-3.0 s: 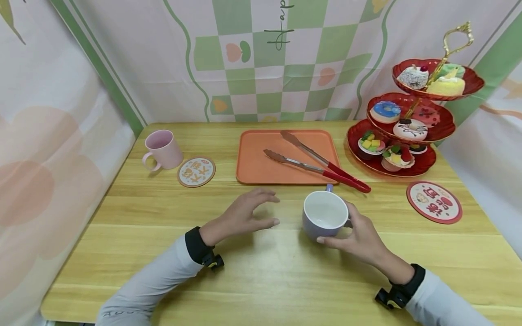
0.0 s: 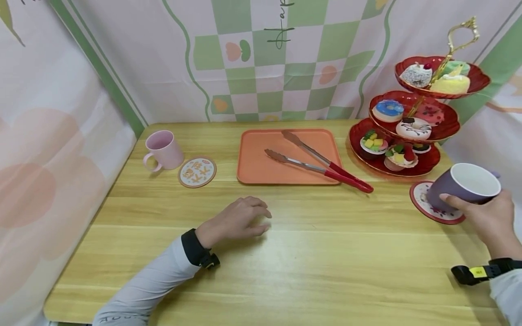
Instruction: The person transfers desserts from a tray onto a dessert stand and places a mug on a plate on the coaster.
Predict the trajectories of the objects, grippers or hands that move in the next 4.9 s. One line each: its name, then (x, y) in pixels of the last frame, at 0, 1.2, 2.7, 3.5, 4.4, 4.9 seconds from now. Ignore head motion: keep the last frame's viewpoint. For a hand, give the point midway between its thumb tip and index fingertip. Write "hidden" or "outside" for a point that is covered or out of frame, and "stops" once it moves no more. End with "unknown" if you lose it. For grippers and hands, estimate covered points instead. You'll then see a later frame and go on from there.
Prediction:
left hand: (277, 224) (273, 222) (270, 216) (261, 207) (209, 169) (194, 174)
right hand: (484, 192) (468, 209) (342, 203) (323, 213) (322, 218) (321, 221)

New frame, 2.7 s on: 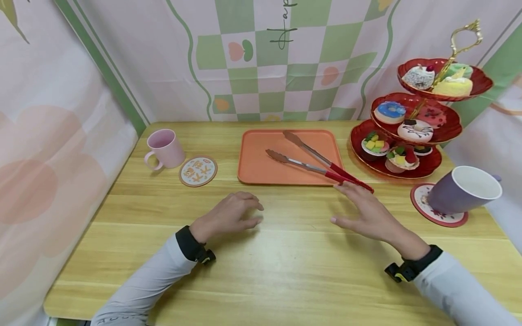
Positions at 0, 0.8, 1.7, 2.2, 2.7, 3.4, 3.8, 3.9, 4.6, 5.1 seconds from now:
white coaster with orange lettering: (198, 171) (198, 171) (198, 171) (198, 171) (198, 171) (198, 171) (199, 170) (200, 169) (212, 168) (233, 178)
left hand: (270, 216) (262, 207) (210, 169) (195, 173) (195, 173) (189, 171) (191, 167) (191, 166) (204, 165) (227, 173)
right hand: (343, 204) (323, 214) (323, 219) (322, 222) (324, 223) (325, 221) (326, 221) (325, 221) (328, 217) (328, 213)

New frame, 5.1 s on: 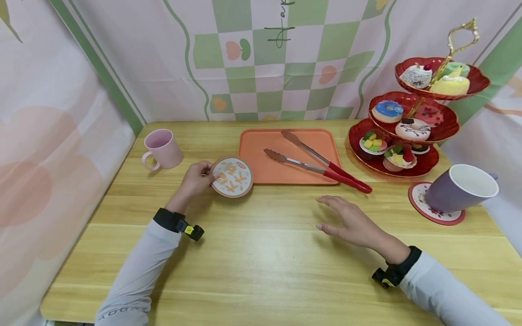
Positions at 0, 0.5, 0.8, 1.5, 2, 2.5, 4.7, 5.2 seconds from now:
white coaster with orange lettering: (231, 177) (256, 190) (271, 201) (292, 216) (295, 217) (320, 217) hidden (386, 209)
left hand: (225, 173) (250, 184) (265, 193) (285, 208) (283, 207) (270, 202) (258, 210) (257, 210)
right hand: (326, 213) (324, 209) (322, 207) (315, 212) (319, 213) (342, 208) unknown

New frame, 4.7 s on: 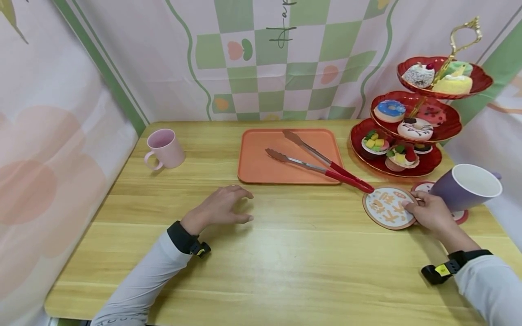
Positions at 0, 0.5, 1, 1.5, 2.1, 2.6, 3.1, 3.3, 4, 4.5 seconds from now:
left hand: (260, 209) (259, 210) (257, 208) (254, 204) (253, 202) (236, 185) (201, 167) (185, 162) (155, 155) (157, 157)

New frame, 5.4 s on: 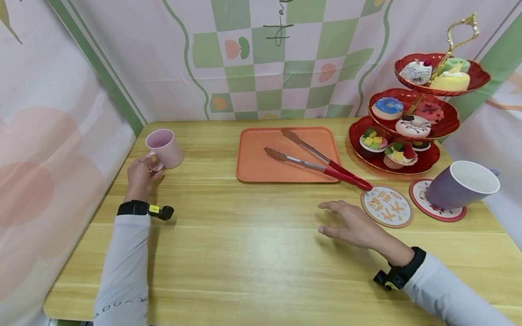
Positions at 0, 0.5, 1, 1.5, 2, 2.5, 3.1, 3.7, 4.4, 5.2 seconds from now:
pink mug: (165, 149) (173, 146) (193, 150) (221, 157) (247, 167) (267, 176) (295, 189) (307, 192) (310, 191) (337, 189)
left hand: (158, 158) (165, 154) (181, 157) (207, 162) (233, 171) (251, 180) (277, 192) (287, 194) (292, 194) (284, 201)
right hand: (328, 219) (331, 219) (333, 212) (333, 209) (332, 200) (330, 194) (323, 189) (318, 193) (322, 191) (349, 188)

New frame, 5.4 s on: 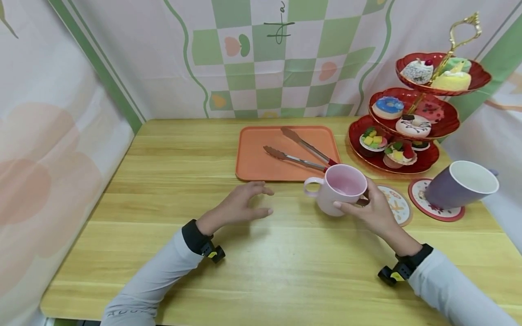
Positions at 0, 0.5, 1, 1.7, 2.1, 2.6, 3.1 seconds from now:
pink mug: (341, 189) (362, 191) (387, 191) (406, 190) (406, 187) (401, 190) (401, 190)
left hand: (280, 204) (275, 209) (271, 211) unknown
right hand: (355, 188) (376, 190) (401, 189) (423, 189) (420, 186) (418, 190) (418, 189)

